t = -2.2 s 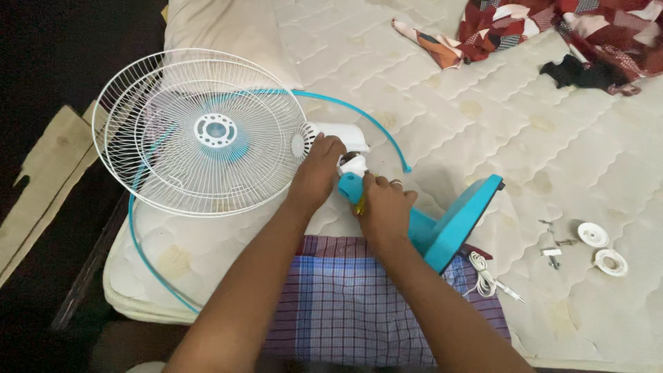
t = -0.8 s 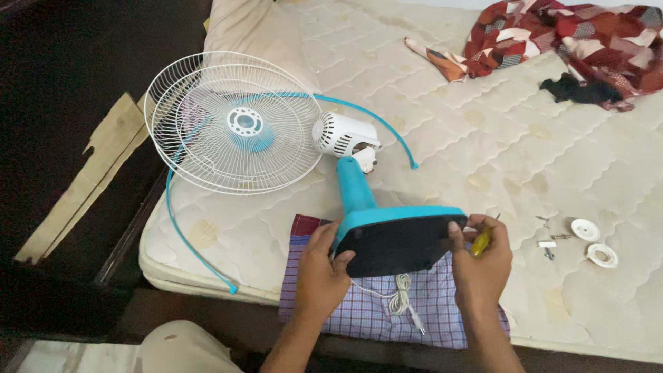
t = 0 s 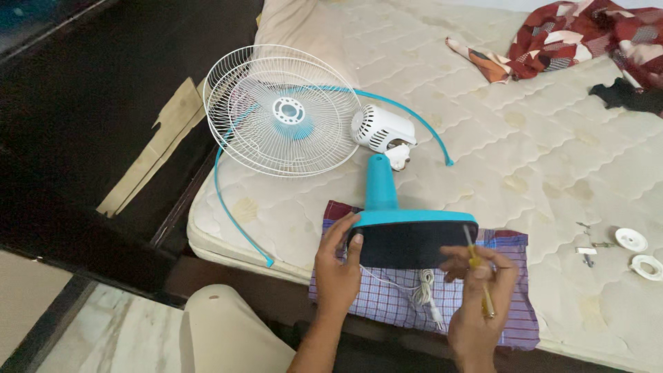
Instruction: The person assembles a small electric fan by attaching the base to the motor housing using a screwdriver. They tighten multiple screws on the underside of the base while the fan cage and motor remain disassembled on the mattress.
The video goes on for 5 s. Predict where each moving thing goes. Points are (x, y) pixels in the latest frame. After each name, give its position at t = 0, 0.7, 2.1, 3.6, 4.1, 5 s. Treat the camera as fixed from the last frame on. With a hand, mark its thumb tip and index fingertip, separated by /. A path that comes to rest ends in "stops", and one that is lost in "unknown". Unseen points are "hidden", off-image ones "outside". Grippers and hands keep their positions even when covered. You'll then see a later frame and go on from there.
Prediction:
turquoise fan base: (406, 230) (406, 231) (413, 230) (402, 230) (405, 202) (407, 207)
yellow screwdriver: (478, 269) (384, 270) (382, 275) (441, 281) (446, 257) (396, 266)
white fan motor housing: (384, 130) (384, 130) (384, 130) (381, 117) (379, 109) (379, 109)
left hand: (362, 235)/(358, 215) (358, 238)/(354, 218) (364, 238)/(363, 219) (368, 100)/(349, 132) (370, 126)/(368, 125) (370, 244)/(357, 228)
right hand: (479, 266)/(474, 249) (382, 280)/(381, 257) (393, 276)/(370, 268) (438, 268)/(414, 264) (442, 244)/(421, 235) (397, 272)/(385, 263)

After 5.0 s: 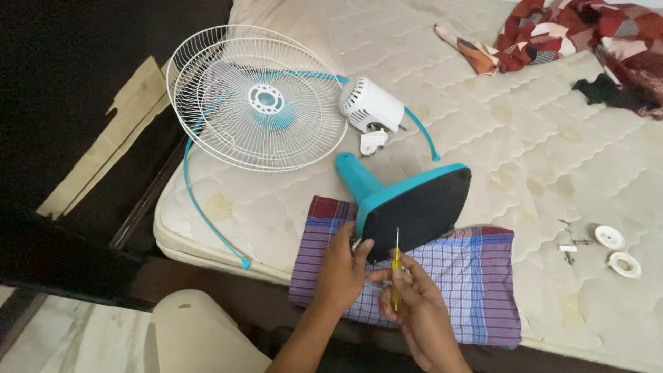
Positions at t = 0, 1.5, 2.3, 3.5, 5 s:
yellow screwdriver: (396, 264) (384, 264) (379, 257) (390, 265) (381, 262)
left hand: (368, 241)/(355, 224) (364, 231)/(365, 211) (362, 232)/(363, 213) (360, 244)/(372, 263) (362, 234)/(371, 242)
right hand: (397, 270)/(384, 261) (398, 263)/(370, 268) (391, 258)/(369, 264) (384, 265)/(390, 257) (400, 284)/(393, 262)

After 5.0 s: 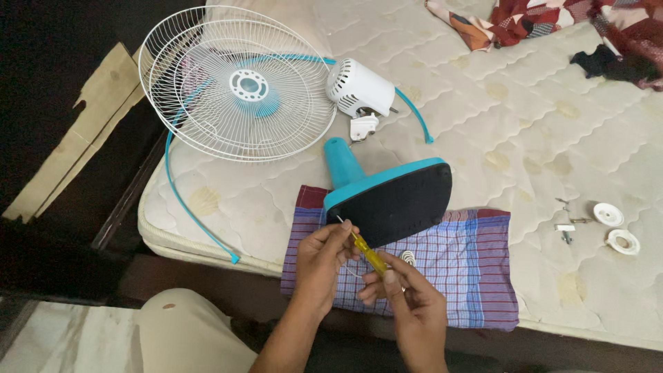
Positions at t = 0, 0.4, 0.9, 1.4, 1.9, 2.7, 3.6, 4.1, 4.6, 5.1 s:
left hand: (346, 224)/(357, 232) (330, 222)/(338, 237) (339, 219)/(339, 204) (347, 222)/(347, 207) (342, 224)/(339, 218) (354, 226)/(359, 237) (358, 230)/(357, 239) (354, 226)/(356, 235) stops
right hand: (386, 274)/(380, 252) (370, 288)/(372, 261) (364, 289)/(373, 266) (392, 277)/(397, 254) (389, 293)/(367, 267) (362, 291)/(373, 256) (371, 293)/(369, 269) (370, 287)/(376, 261) (369, 289)/(376, 267) (369, 288)/(379, 262)

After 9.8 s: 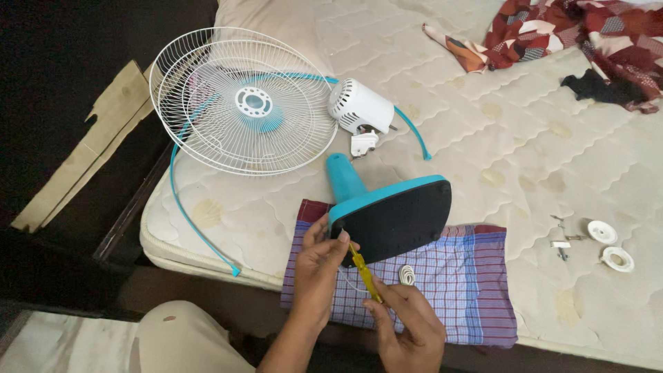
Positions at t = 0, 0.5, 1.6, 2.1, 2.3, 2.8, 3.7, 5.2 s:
yellow screwdriver: (362, 266) (361, 268) (363, 266) (361, 269) (360, 267) (362, 268) (388, 267) (416, 296)
black rubber foot with screw: (341, 225) (341, 225) (341, 225) (341, 225) (341, 225) (341, 225) (351, 232) (390, 273)
left hand: (346, 236)/(356, 246) (349, 238)/(357, 246) (352, 239)/(360, 250) (353, 239)/(362, 253) (349, 238)/(361, 249) (359, 245)/(360, 253) (348, 238)/(344, 224) (383, 278)/(381, 268)
right hand: (367, 305)/(376, 279) (365, 304)/(378, 278) (368, 305)/(378, 280) (371, 304)/(379, 279) (373, 303)/(376, 280) (371, 292)/(368, 276) (410, 277)/(386, 280) (392, 278)/(388, 274)

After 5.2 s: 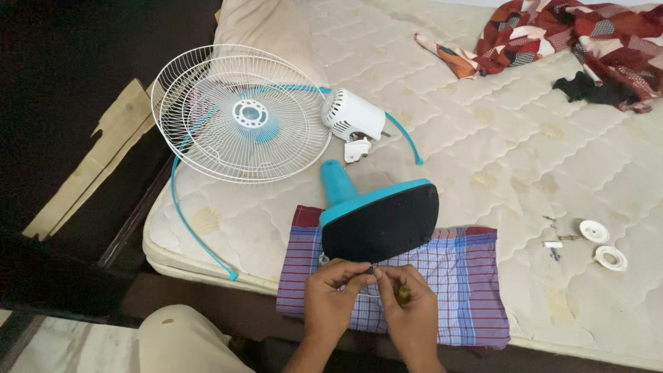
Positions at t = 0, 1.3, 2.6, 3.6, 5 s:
yellow screwdriver: (402, 293) (501, 276) (569, 209) (401, 270) (356, 291)
black rubber foot with screw: (373, 269) (478, 256) hidden (561, 213) (561, 213)
white power cord: (368, 294) (368, 294) (368, 294) (368, 294) (385, 281)
left hand: (370, 276)/(368, 266) (472, 252)/(471, 250) (491, 291)/(503, 247) (355, 255)/(348, 236) (338, 274)/(328, 254)
right hand: (379, 276)/(375, 272) (482, 263)/(491, 258) (565, 214)/(571, 213) (391, 279)/(391, 262) (361, 297)/(356, 297)

